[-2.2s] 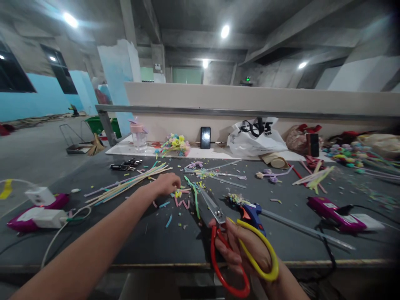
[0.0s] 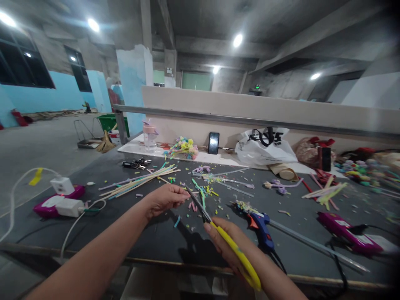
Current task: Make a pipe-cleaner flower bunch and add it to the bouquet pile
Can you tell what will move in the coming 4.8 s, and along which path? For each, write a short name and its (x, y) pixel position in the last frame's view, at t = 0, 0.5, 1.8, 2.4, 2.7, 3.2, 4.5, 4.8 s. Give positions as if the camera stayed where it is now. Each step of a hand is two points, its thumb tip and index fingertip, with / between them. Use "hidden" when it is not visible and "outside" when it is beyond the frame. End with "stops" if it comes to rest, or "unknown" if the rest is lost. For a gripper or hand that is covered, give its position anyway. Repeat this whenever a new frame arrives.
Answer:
red and yellow scissors: (217, 228) (232, 234) (232, 233) (227, 233) (223, 234) (216, 236) stops
short yellow pipe cleaner piece: hidden hidden hidden (193, 190) (189, 197) (188, 199) stops
left hand: (188, 198)/(189, 201) (182, 192)/(183, 193) (188, 187)/(188, 186) (193, 192)/(189, 198) (184, 189)/(186, 196) (188, 198)/(185, 210) (186, 203)/(184, 210) (187, 204)/(187, 208)
right hand: (206, 224)/(213, 240) (236, 220)/(214, 226) (238, 217)/(216, 226) unknown

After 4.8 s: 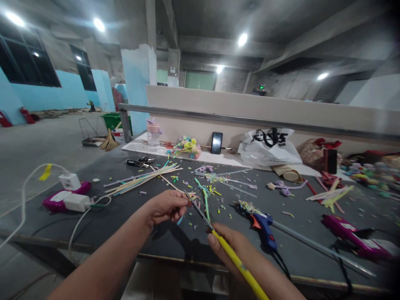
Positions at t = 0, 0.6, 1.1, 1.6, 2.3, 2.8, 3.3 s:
red and yellow scissors: (218, 237) (218, 232) (217, 230) (218, 232) (234, 231) (236, 230) (241, 226)
left hand: (191, 202)/(191, 206) (192, 204)/(189, 211) (192, 205)/(189, 210) (189, 202)/(188, 209) (189, 196)/(184, 197) (179, 201)/(178, 201) (187, 187)/(187, 188)
right hand: (208, 237)/(213, 246) (207, 226)/(216, 246) (208, 223)/(217, 242) (211, 225)/(210, 240) (232, 217)/(217, 222) (236, 217)/(219, 219) (242, 217)/(224, 216)

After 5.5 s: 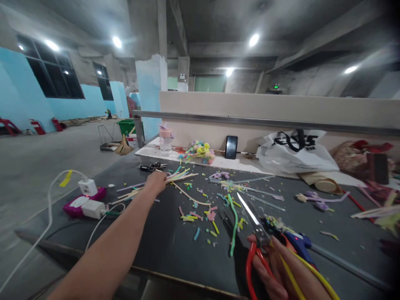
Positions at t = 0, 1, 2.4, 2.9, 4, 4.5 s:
red and yellow scissors: (265, 245) (274, 248) (272, 247) (274, 249) (272, 179) (260, 145)
long teal-green pipe cleaner: hidden hidden hidden (173, 137) (199, 147) (214, 172)
bundle of pastel pipe cleaners: (156, 183) (158, 183) hidden (175, 149) (203, 168) (213, 179)
left hand: (168, 182)/(166, 180) (159, 176)/(159, 176) unknown
right hand: (265, 237)/(246, 239) (278, 240)/(258, 245) (273, 240)/(251, 241) (273, 241)/(255, 248) (255, 172)/(251, 170) (247, 146)/(253, 136)

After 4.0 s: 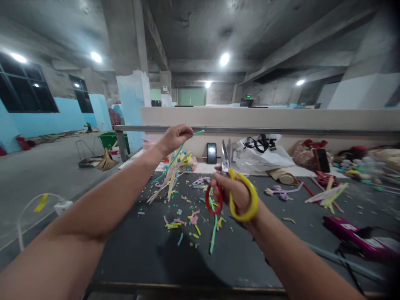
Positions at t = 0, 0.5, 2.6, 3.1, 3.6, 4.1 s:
red and yellow scissors: (227, 179) (223, 152) (287, 195) (247, 191) (206, 200) (214, 194)
long teal-green pipe cleaner: (174, 157) (190, 178) (225, 210) (185, 209) (161, 230) (161, 231)
twisted light green pipe cleaner: (215, 226) (215, 226) (207, 216) (179, 204) hidden hidden
bundle of pastel pipe cleaners: (171, 177) (185, 184) (145, 200) stops
left hand: (192, 137)/(193, 137) (206, 158)/(209, 158) (200, 206)/(194, 208) (193, 201)/(192, 202) (191, 194)/(191, 203) (187, 200)/(183, 205)
right hand: (214, 175)/(215, 173) (213, 154)/(217, 145) (267, 191)/(268, 184) (234, 188)/(237, 189) (196, 197)/(196, 193) (205, 191)/(207, 187)

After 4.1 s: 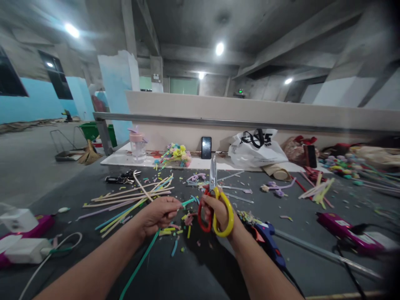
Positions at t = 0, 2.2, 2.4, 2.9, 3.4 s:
red and yellow scissors: (214, 196) hidden (244, 277) (232, 288) (229, 285)
long teal-green pipe cleaner: (150, 246) (163, 294) (163, 296) outside outside
left hand: (182, 204)/(177, 210) (199, 243)/(193, 251) (197, 241)/(191, 249) (193, 239)/(188, 244) (192, 239)/(189, 243)

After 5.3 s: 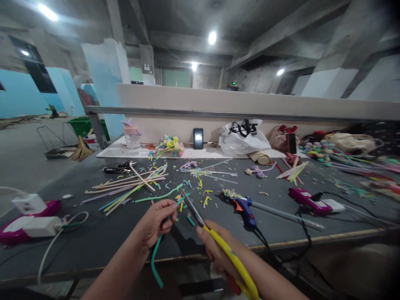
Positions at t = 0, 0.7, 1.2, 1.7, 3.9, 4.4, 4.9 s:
long teal-green pipe cleaner: (157, 245) (157, 246) (157, 245) (157, 244) (160, 240) (161, 235) (161, 235)

